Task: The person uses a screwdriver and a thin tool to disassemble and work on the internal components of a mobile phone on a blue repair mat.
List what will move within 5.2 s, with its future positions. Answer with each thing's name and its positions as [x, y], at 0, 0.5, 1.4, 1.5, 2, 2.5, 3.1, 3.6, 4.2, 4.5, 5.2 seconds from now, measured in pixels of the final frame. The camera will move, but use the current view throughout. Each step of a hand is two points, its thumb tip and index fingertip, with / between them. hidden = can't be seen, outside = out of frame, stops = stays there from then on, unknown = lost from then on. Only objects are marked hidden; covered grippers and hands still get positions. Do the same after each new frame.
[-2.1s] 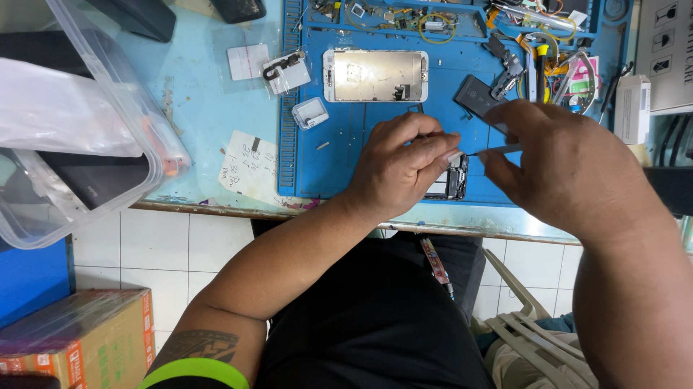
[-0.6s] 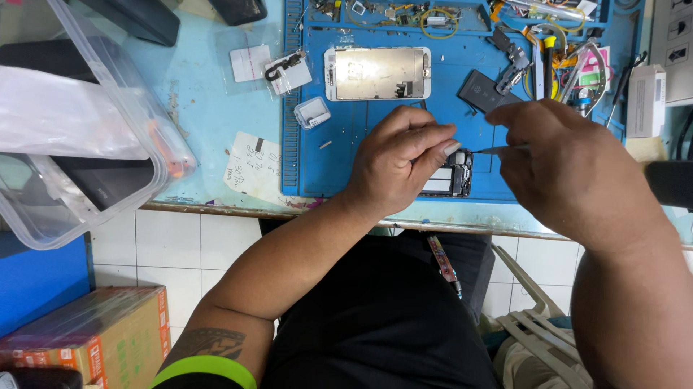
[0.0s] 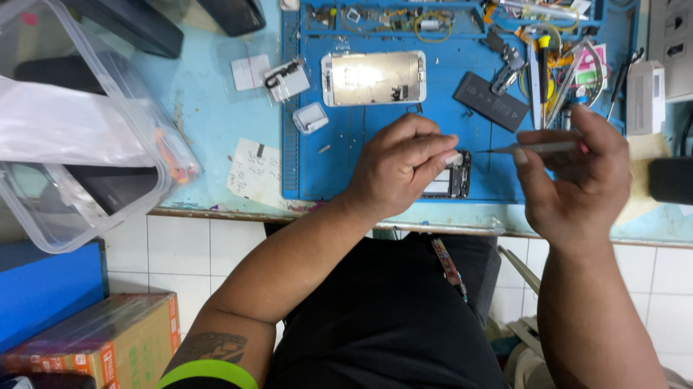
silver precision screwdriver with red cap: [535, 148] [557, 181] [546, 186] [546, 185] [540, 182] [538, 182] [520, 173] [512, 169] [503, 164] [463, 172] [470, 168]
left hand: [455, 158]/[455, 142] [464, 174]/[458, 160] [467, 186]/[459, 169] [467, 186]/[459, 169] [467, 187]/[458, 165] [445, 185]/[459, 175] [449, 184]/[455, 173] [446, 182]/[455, 173] stops
right hand: [522, 152]/[581, 117] [548, 188]/[628, 166] [531, 188]/[607, 172] [530, 189]/[606, 172] [525, 186]/[596, 169] [527, 184]/[580, 159] [505, 172]/[539, 146] [485, 187]/[462, 161] [479, 176]/[503, 149] [483, 185]/[478, 174] [479, 177]/[470, 145]

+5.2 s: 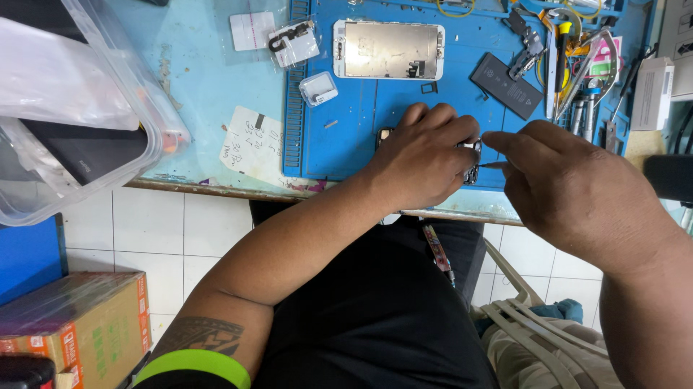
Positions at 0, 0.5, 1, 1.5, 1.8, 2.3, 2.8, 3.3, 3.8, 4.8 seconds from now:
silver precision screwdriver with red cap: [496, 165] [487, 167] [488, 170] [490, 171] [507, 174] [499, 176] [493, 173] [508, 174] [544, 175] [548, 178]
left hand: [461, 173]/[467, 169] [461, 174]/[471, 166] [454, 176]/[472, 167] [455, 175]/[475, 166] [457, 176]/[473, 167] [456, 177]/[474, 169] [456, 177]/[473, 168] [456, 176]/[473, 167] [457, 174]/[475, 160] [464, 194]/[474, 160]
right hand: [504, 174]/[498, 140] [496, 173]/[484, 149] [498, 179]/[491, 164] [504, 176]/[499, 158] [517, 178]/[520, 168] [507, 179]/[503, 160] [498, 166]/[511, 159] [509, 179]/[518, 157] [522, 168]/[542, 152] [530, 177]/[547, 153]

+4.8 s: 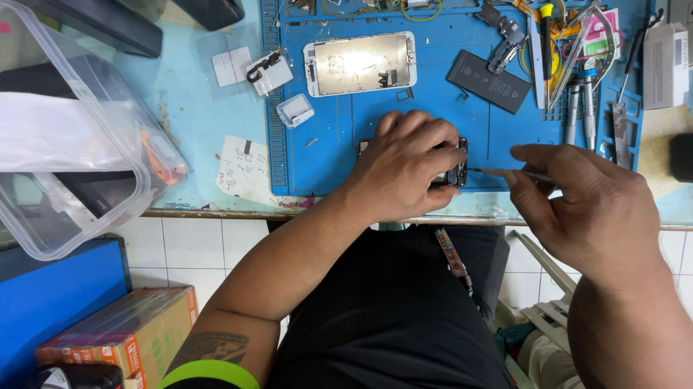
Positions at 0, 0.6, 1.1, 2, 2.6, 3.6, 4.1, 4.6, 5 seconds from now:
silver precision screwdriver with red cap: [526, 176] [513, 171] [511, 168] [451, 164] [458, 162] [539, 159] [540, 159] [539, 151] [545, 151]
left hand: [453, 197]/[459, 161] [446, 189]/[451, 154] [446, 176]/[450, 157] [444, 165]/[449, 158] [444, 172]/[445, 160] [443, 186]/[447, 156] [443, 153]/[452, 146] [474, 140]/[475, 135] [493, 143]/[494, 136]
right hand: [509, 177]/[522, 151] [510, 168]/[526, 157] [509, 164]/[520, 152] [467, 163]/[456, 153] [455, 162]/[453, 140] [530, 164]/[550, 141] [550, 162]/[574, 152] [546, 157]/[568, 147] [545, 158]/[568, 145]

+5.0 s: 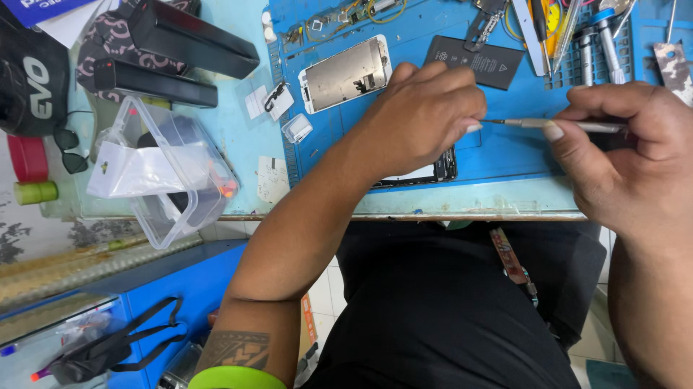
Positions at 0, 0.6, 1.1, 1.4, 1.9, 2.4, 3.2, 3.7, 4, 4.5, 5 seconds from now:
silver precision screwdriver with red cap: [558, 124] [565, 126] [502, 115] [477, 117] [470, 118] [528, 114] [476, 156] [458, 160] [454, 162] [451, 167] hidden
left hand: [475, 129]/[476, 120] [425, 137]/[441, 111] [433, 163]/[445, 143] [433, 164]/[442, 142] [433, 165]/[438, 143] [430, 163]/[436, 146] [431, 159]/[435, 148] stops
right hand: [559, 133]/[588, 112] [550, 133]/[599, 71] [494, 120]/[521, 67] [472, 122]/[489, 76] [467, 124]/[479, 77] [523, 125]/[565, 74] [478, 161]/[489, 129] [461, 161]/[462, 130] [458, 160]/[454, 131] [458, 164]/[449, 139] [446, 175]/[408, 167]

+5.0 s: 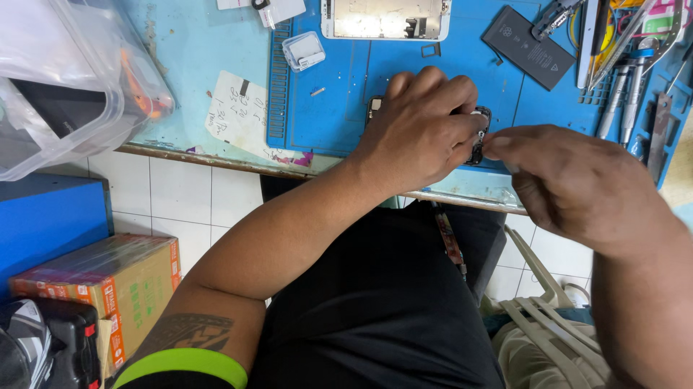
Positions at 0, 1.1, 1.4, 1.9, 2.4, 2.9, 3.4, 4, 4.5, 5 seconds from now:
silver precision screwdriver with red cap: hidden [485, 147] [486, 148] [488, 148] [486, 148] [519, 139] [569, 142] [592, 150] [558, 145] [512, 120]
left hand: [475, 140]/[478, 129] [474, 140]/[476, 131] [475, 140]/[467, 132] [474, 140]/[476, 131] [471, 143]/[470, 132] [466, 128]/[479, 111] [427, 130]/[435, 90] [432, 127]/[435, 88] [424, 129]/[431, 97] [419, 143]/[439, 92]
right hand: [513, 161]/[504, 143] [510, 156]/[500, 146] [500, 150]/[489, 119] [496, 149]/[499, 131] [494, 151]/[488, 122] [527, 138]/[512, 113] [589, 154]/[583, 128] [611, 162]/[617, 136] [578, 156]/[580, 130] [510, 124]/[506, 89]

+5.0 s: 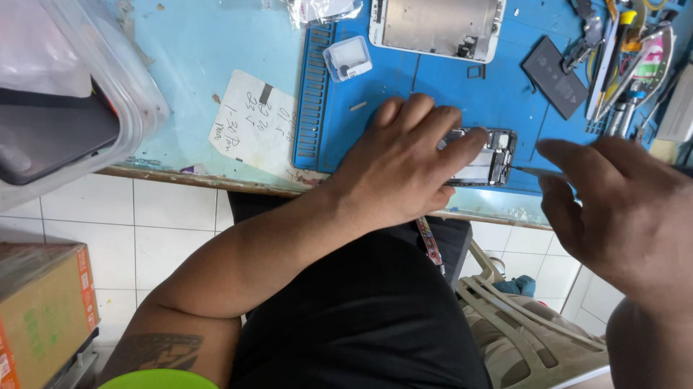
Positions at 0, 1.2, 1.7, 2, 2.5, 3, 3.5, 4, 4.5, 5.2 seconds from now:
silver precision screwdriver with red cap: [550, 175] [549, 185] [588, 197] [611, 211] [624, 224] [634, 202] [610, 163] [601, 142] [594, 140] [582, 145]
left hand: [442, 180]/[477, 138] [446, 196]/[472, 141] [454, 200]/[471, 154] [527, 193]/[532, 175] [525, 156]/[516, 162] [493, 172]/[523, 159] [494, 168]/[510, 160] [493, 161]/[507, 150] [487, 156]/[507, 150] [485, 152]/[498, 146]
right hand: [546, 178]/[548, 147] [560, 183]/[574, 165] [601, 192]/[620, 182] [629, 207]/[643, 201] [614, 225]/[643, 208] [613, 202]/[662, 180] [577, 166]/[675, 142] [573, 150]/[670, 125] [567, 152]/[661, 130] [559, 151]/[640, 142]

